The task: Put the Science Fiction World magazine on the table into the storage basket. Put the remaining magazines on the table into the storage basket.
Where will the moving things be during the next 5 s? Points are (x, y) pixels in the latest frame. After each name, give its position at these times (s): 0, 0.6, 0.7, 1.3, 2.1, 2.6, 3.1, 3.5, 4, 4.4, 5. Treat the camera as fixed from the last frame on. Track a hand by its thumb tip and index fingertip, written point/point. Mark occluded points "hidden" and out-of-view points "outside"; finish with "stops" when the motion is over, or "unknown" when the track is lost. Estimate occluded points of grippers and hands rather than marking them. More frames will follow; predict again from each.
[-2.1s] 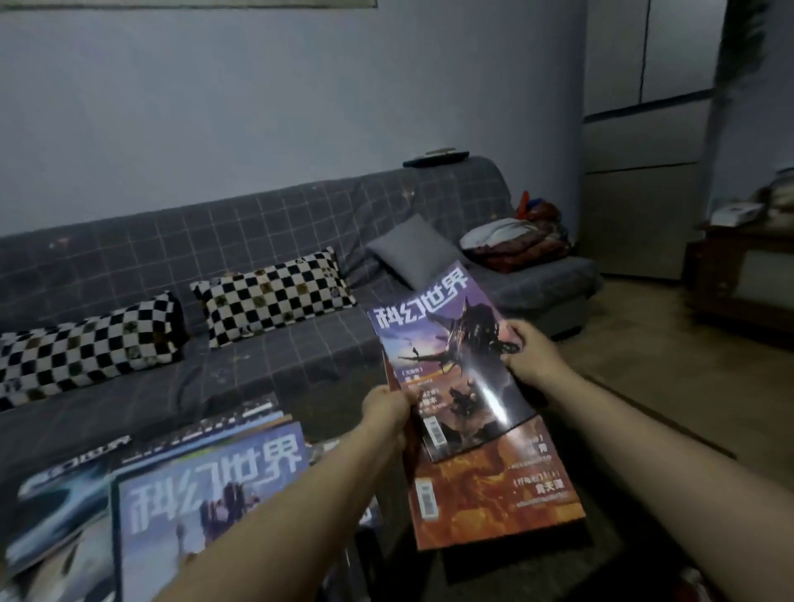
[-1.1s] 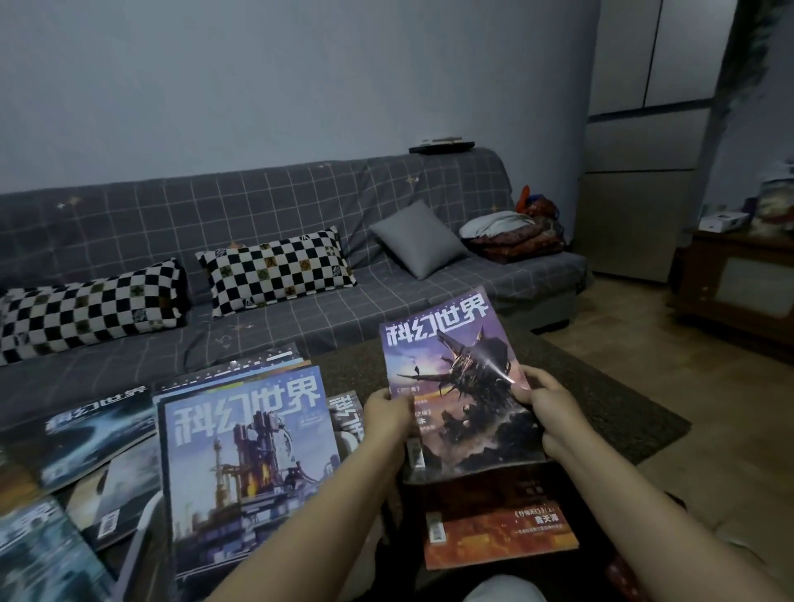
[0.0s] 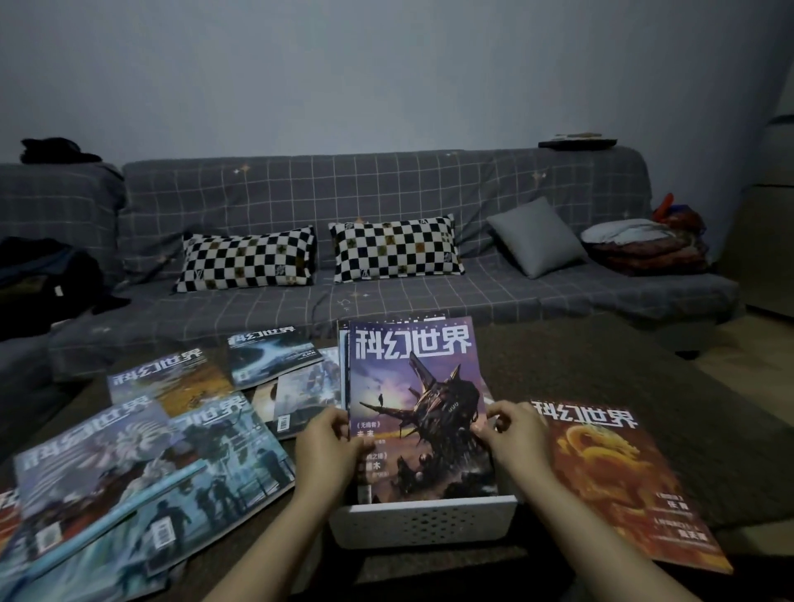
orange golden dragon magazine: (614, 478) (614, 478) (614, 478) (611, 474) (595, 425) (441, 372) (425, 414) (421, 414) (438, 408) stops
left hand: (372, 437)/(361, 428) (436, 422)/(419, 409) (478, 423)/(466, 413) (581, 464)/(558, 454) (563, 413)/(568, 403) (382, 382)/(382, 367) (383, 443)/(351, 433) (381, 429)/(351, 413) (218, 458)/(229, 455) (123, 498)/(110, 492) (77, 496)/(52, 509)
right hand: (473, 422)/(479, 416) (485, 428)/(491, 423) (508, 425)/(510, 422) (651, 480)/(665, 478) (643, 425)/(651, 409) (490, 370)/(514, 322) (473, 421)/(486, 403) (464, 423)/(486, 380) (260, 474)/(260, 448) (206, 476)/(232, 451) (177, 464)/(200, 464)

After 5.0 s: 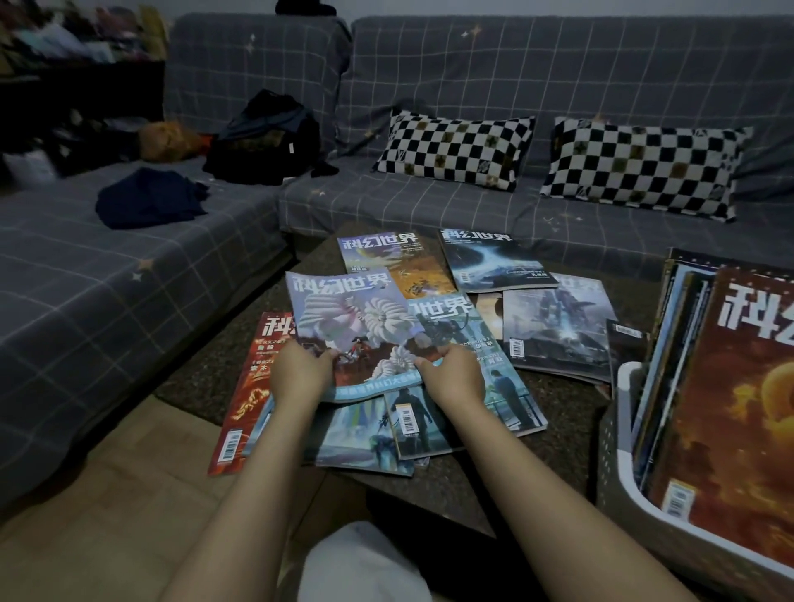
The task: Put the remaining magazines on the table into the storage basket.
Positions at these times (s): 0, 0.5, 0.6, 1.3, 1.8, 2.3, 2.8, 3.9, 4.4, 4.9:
lavender magazine with white shell shapes: (357, 333) (448, 295) (525, 300) outside outside outside outside outside hidden hidden
teal robot cover magazine: (469, 372) (469, 372) (469, 372) (469, 372) (469, 372) (469, 372) (447, 371) (564, 332) outside outside
left hand: (333, 347)/(311, 349) (382, 328)/(372, 315) (448, 332)/(438, 312) (732, 445)/(703, 421) (736, 447)/(669, 398) (589, 391)/(574, 379) (434, 393)/(411, 374) (464, 357)/(463, 324) (771, 421)/(762, 378) (753, 455)/(660, 363)
right hand: (418, 353)/(433, 359) (531, 347)/(527, 339) (615, 344)/(613, 330) outside outside (650, 435)/(647, 408) (483, 394)/(498, 370) (653, 374)/(667, 328) outside outside

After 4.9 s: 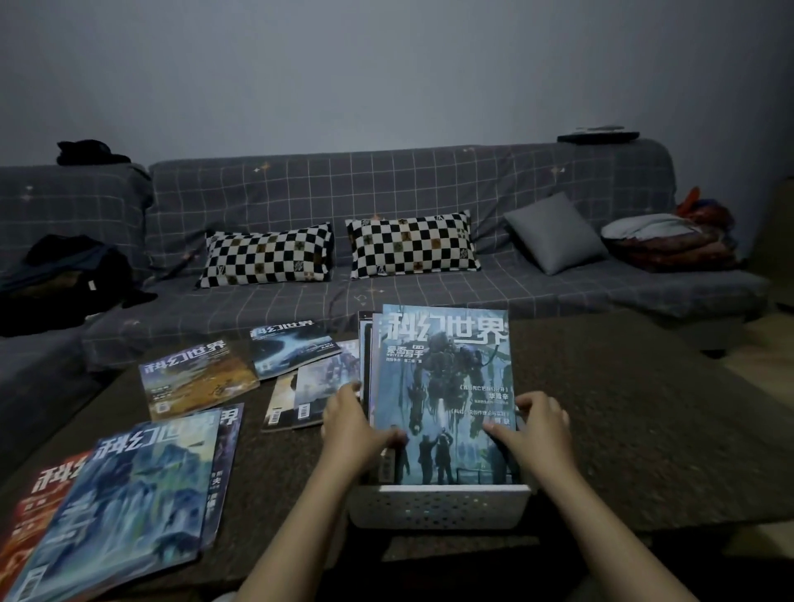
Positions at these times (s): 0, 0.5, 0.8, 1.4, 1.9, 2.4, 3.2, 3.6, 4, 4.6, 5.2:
blue waterfall cover magazine: (130, 506) (130, 506) (130, 506) (130, 506) (130, 506) (130, 506) (130, 506) (130, 506) (130, 506) (162, 495) (242, 395)
magazine stack with blue rocket cover: (365, 354) (366, 343) (362, 330) (425, 269) (426, 295) (429, 297) (428, 292) (433, 287) stops
left hand: (406, 425)/(358, 387) (399, 357)/(386, 360) (394, 356)/(382, 351) (399, 340)/(374, 311) (390, 296)/(360, 276) (398, 321)/(375, 311) (369, 356)/(337, 333) (248, 421)/(259, 406) (135, 499)/(139, 494) (114, 512)/(79, 514) (120, 417)/(134, 413)
right hand: (484, 422)/(515, 401) (469, 361)/(481, 348) (472, 360)/(486, 335) (484, 347)/(523, 322) (468, 319)/(494, 292) (466, 343)/(483, 326) (447, 390)/(465, 364) (291, 451)/(288, 432) (195, 493)/(202, 476) (199, 495)/(233, 461) (294, 398)/(296, 397)

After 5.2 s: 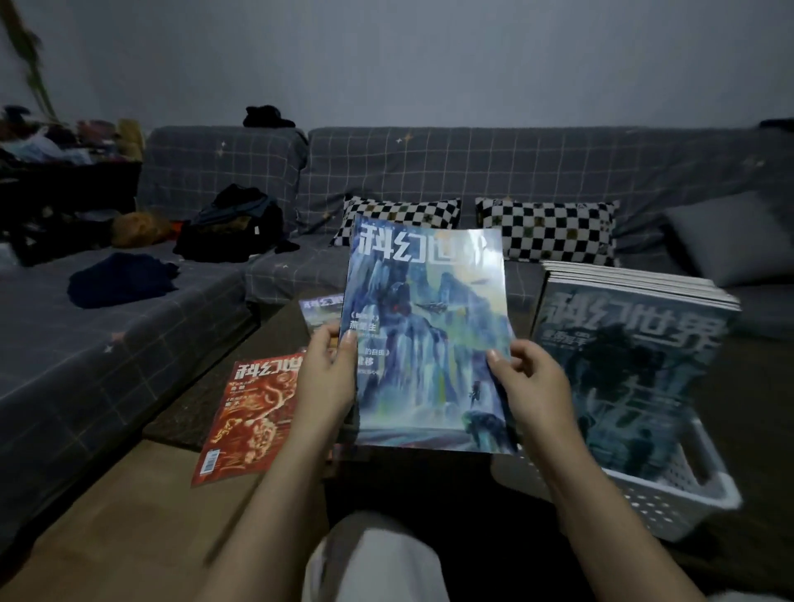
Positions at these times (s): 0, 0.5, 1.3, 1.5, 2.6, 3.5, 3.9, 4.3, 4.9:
blue waterfall cover magazine: (428, 335) (610, 342) (592, 389) (596, 385) (612, 385) (612, 385) hidden hidden hidden
bright red ornate cover magazine: (254, 416) (254, 416) (254, 416) (254, 416) (287, 408) (447, 334) (631, 343) (624, 376) (613, 387)
left hand: (352, 327)/(361, 327) (563, 353)/(553, 346) (552, 375)/(525, 377) (555, 370)/(523, 359) (277, 420)/(240, 416) (402, 361)/(371, 341) (569, 370)/(556, 355) (564, 394)/(556, 390) (549, 394)/(531, 388)
right hand: (490, 348)/(490, 347) (705, 382)/(718, 381) (689, 412)/(710, 422) (678, 409)/(703, 414) (328, 419)/(335, 413) (515, 369)/(508, 364) (715, 389)/(711, 382) (697, 422)/(693, 426) (684, 422)/(699, 431)

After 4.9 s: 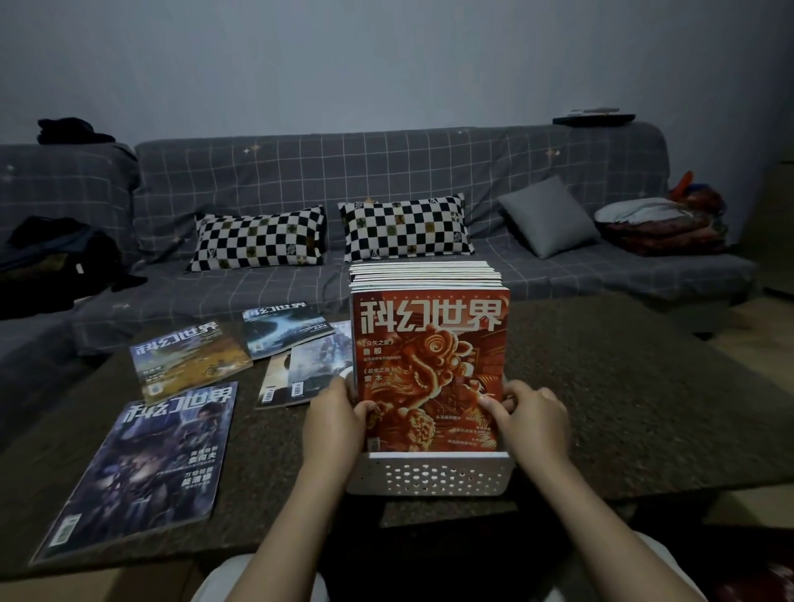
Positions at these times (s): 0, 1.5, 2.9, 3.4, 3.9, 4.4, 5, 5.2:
bright red ornate cover magazine: (431, 372) (406, 395) hidden hidden hidden hidden hidden hidden
dark purple warrior cover magazine: (151, 465) (190, 463) (421, 335) (428, 373) (432, 372) (504, 378) (648, 386) (661, 373)
white perforated storage basket: (431, 472) (431, 472) (431, 472) (431, 472) (428, 472) (501, 483) (633, 497) (643, 474)
magazine stack with blue rocket cover: (419, 267) (419, 267) (419, 267) (419, 267) (420, 266) (496, 267) (651, 272) (674, 265)
left hand: (371, 396)/(354, 395) (137, 477)/(88, 470) (357, 373)/(346, 361) (372, 386)/(355, 397) (366, 380)/(352, 356) (439, 382)/(430, 359) (572, 380)/(561, 360) (590, 362)/(583, 343)
right hand: (481, 390)/(496, 393) (176, 478)/(205, 442) (475, 361)/(494, 323) (475, 392)/(495, 387) (477, 384)/(501, 365) (559, 386)/(582, 375) (716, 407)/(725, 399) (733, 393)/(742, 391)

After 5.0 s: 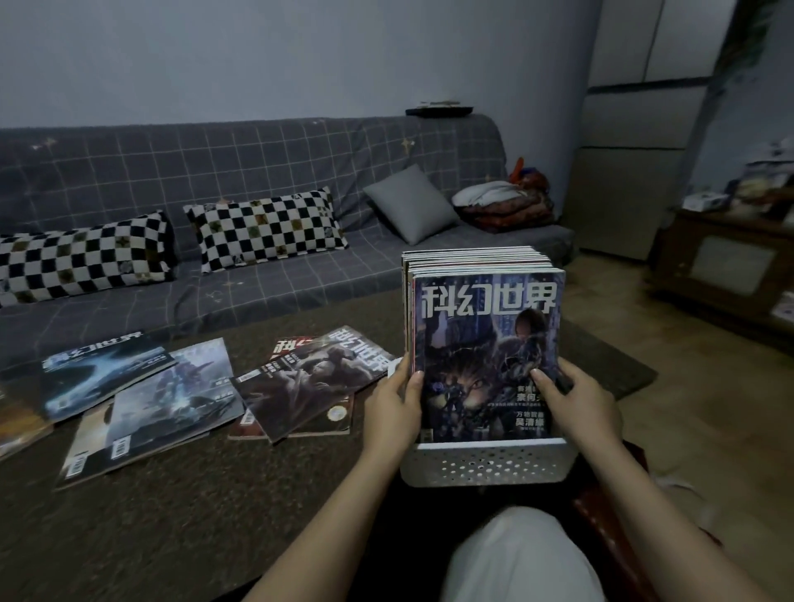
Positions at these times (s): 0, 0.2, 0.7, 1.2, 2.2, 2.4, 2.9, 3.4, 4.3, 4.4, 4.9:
dark purple warrior cover magazine: (486, 357) (498, 341) (490, 310) (492, 306) (495, 305) (495, 305) (495, 305) hidden hidden hidden hidden
gray figure cover magazine: (313, 379) (313, 379) (313, 379) (313, 379) (339, 384) (336, 385) (317, 353) (471, 273) (492, 310) (492, 307) (497, 306)
white perforated storage basket: (486, 462) (493, 437) (482, 391) (481, 383) stops
magazine stack with blue rocket cover: (471, 253) (489, 245) (487, 227) stops
left hand: (417, 369)/(409, 349) (434, 346)/(429, 327) (436, 310)/(432, 298) (424, 320)/(419, 313) (307, 366)/(287, 352) (311, 371)/(278, 355) (252, 344)/(245, 353) (407, 290)/(404, 280) (446, 320)/(429, 319) (445, 316)/(427, 312) (329, 366)/(325, 369)
right hand: (534, 366)/(542, 357) (546, 350)/(554, 346) (534, 319)/(547, 317) (505, 332)/(521, 315) (345, 381)/(363, 370) (342, 378)/(362, 366) (358, 347)/(359, 341) (529, 264)/(533, 251) (541, 324)/(556, 312) (523, 320)/(534, 308) (364, 378)/(371, 366)

